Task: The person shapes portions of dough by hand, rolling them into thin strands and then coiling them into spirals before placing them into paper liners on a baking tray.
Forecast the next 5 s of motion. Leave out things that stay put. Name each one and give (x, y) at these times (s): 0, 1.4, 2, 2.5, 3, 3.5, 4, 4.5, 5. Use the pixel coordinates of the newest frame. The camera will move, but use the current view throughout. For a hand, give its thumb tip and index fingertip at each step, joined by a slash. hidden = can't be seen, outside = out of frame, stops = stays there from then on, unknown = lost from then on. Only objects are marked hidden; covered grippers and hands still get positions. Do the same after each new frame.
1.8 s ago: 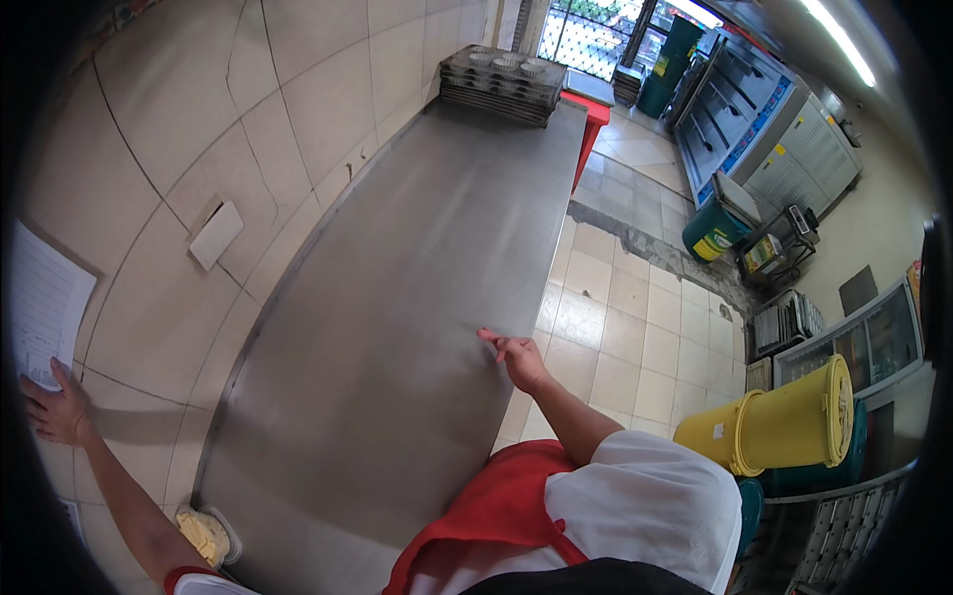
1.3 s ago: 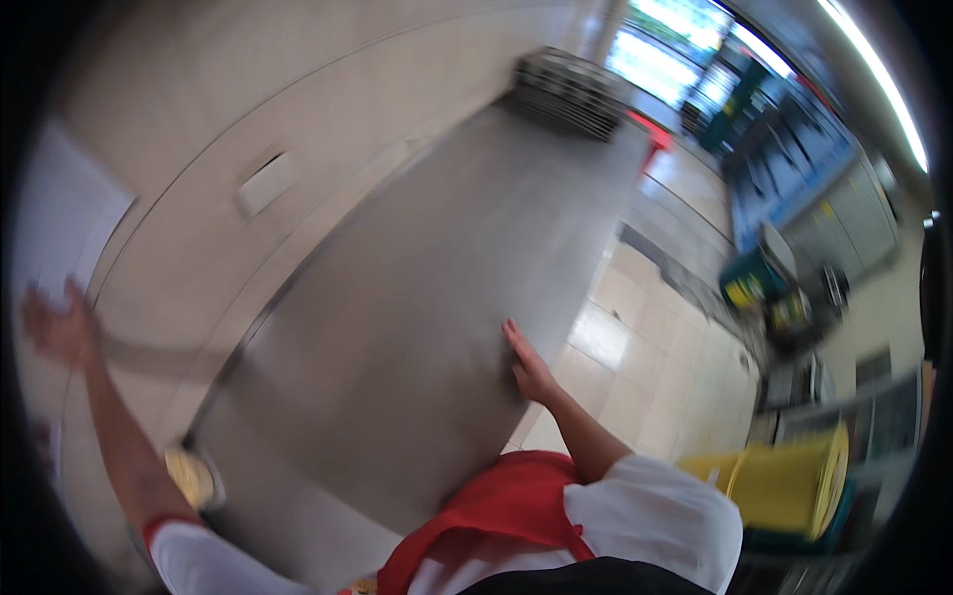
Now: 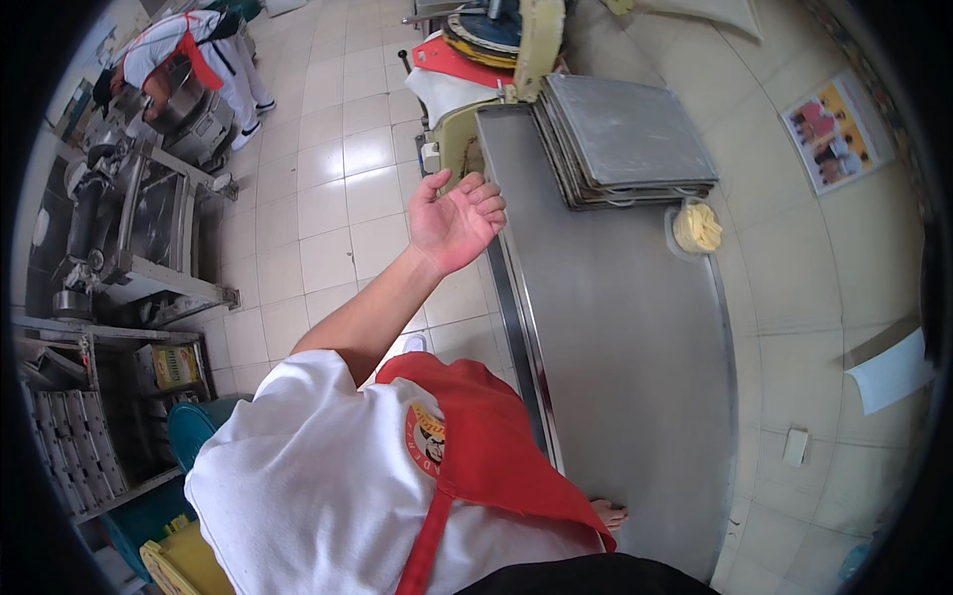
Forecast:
left hand: (448, 170)/(460, 194) (256, 269)/(257, 267) (245, 242)/(247, 244) (245, 101)/(248, 101) (237, 119)/(238, 124) (285, 59)/(284, 61) outside (308, 30)/(309, 33) (345, 17)/(345, 21)
right hand: (613, 504)/(628, 509) (399, 171)/(400, 172) (384, 184)/(390, 186) (340, 127)/(347, 130) (376, 80)/(380, 85) (376, 16)/(379, 20) (395, 0)/(399, 5) outside outside

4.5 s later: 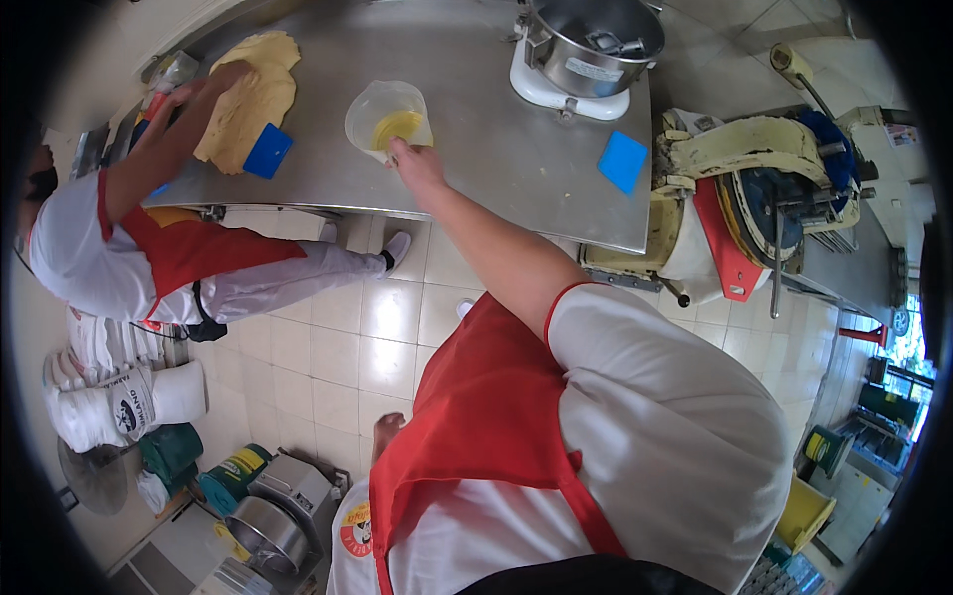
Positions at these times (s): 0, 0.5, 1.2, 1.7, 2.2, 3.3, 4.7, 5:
clear plastic measuring jug of yellow oil: (390, 122) (508, 142) (579, 135) stops
left hand: (400, 415)/(401, 412) (393, 348)/(396, 347) (402, 353)/(406, 352) (388, 340)/(386, 339) (414, 364)/(412, 364) (421, 157)/(417, 166) (392, 172)/(393, 183) (392, 169)/(394, 180)
right hand: (394, 141)/(397, 160) (534, 159)/(525, 167) (647, 193)/(640, 195) (641, 194)/(652, 205) (642, 200)/(650, 211) (626, 203)/(630, 211) stops

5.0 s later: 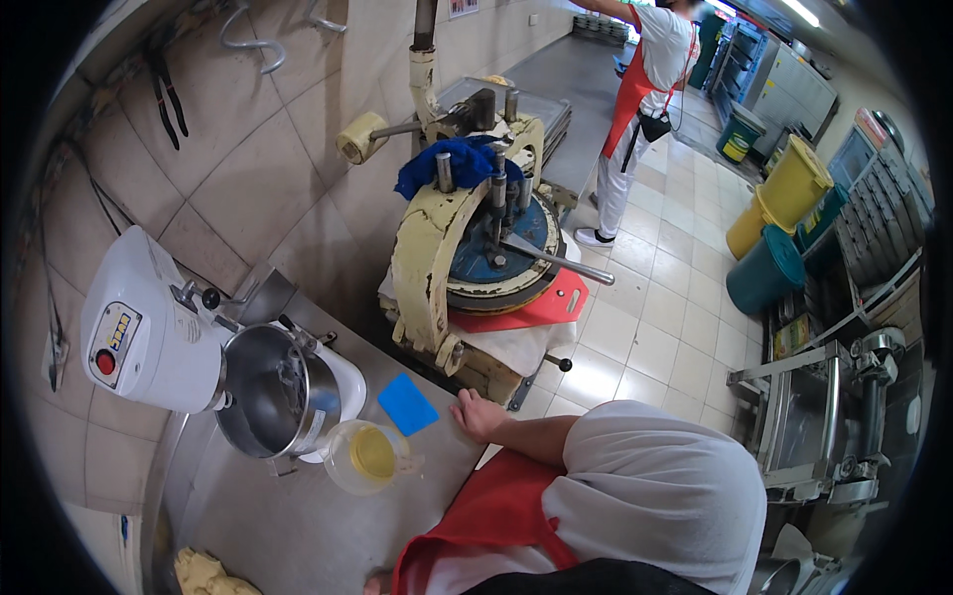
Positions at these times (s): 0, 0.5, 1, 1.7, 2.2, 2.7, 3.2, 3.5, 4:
left hand: (347, 558)/(358, 557) (347, 561)/(358, 559) (342, 565)/(354, 563) (338, 568)/(350, 567) (366, 594)/outside (373, 592)/(396, 593) (373, 592)/(394, 589) stops
right hand: (453, 408)/(466, 403) (454, 408)/(465, 402) (455, 408)/(467, 402) (456, 407)/(469, 401) (459, 403)/(472, 398) (460, 389)/(478, 385) (456, 391)/(476, 385) (464, 387)/(481, 381) (456, 397)/(472, 391)

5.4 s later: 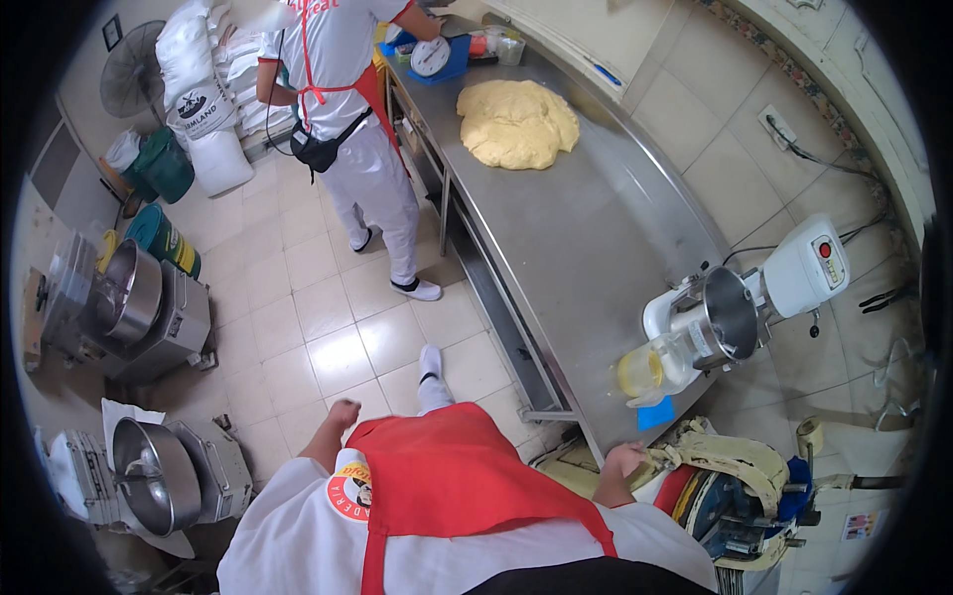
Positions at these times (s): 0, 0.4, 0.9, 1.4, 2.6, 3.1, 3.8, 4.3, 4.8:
left hand: (362, 404)/(361, 413) (374, 405)/(371, 407) (396, 402)/(390, 402) (395, 400)/(390, 400) (392, 408)/(387, 407) (394, 410)/(388, 409) (398, 407)/(392, 406) stops

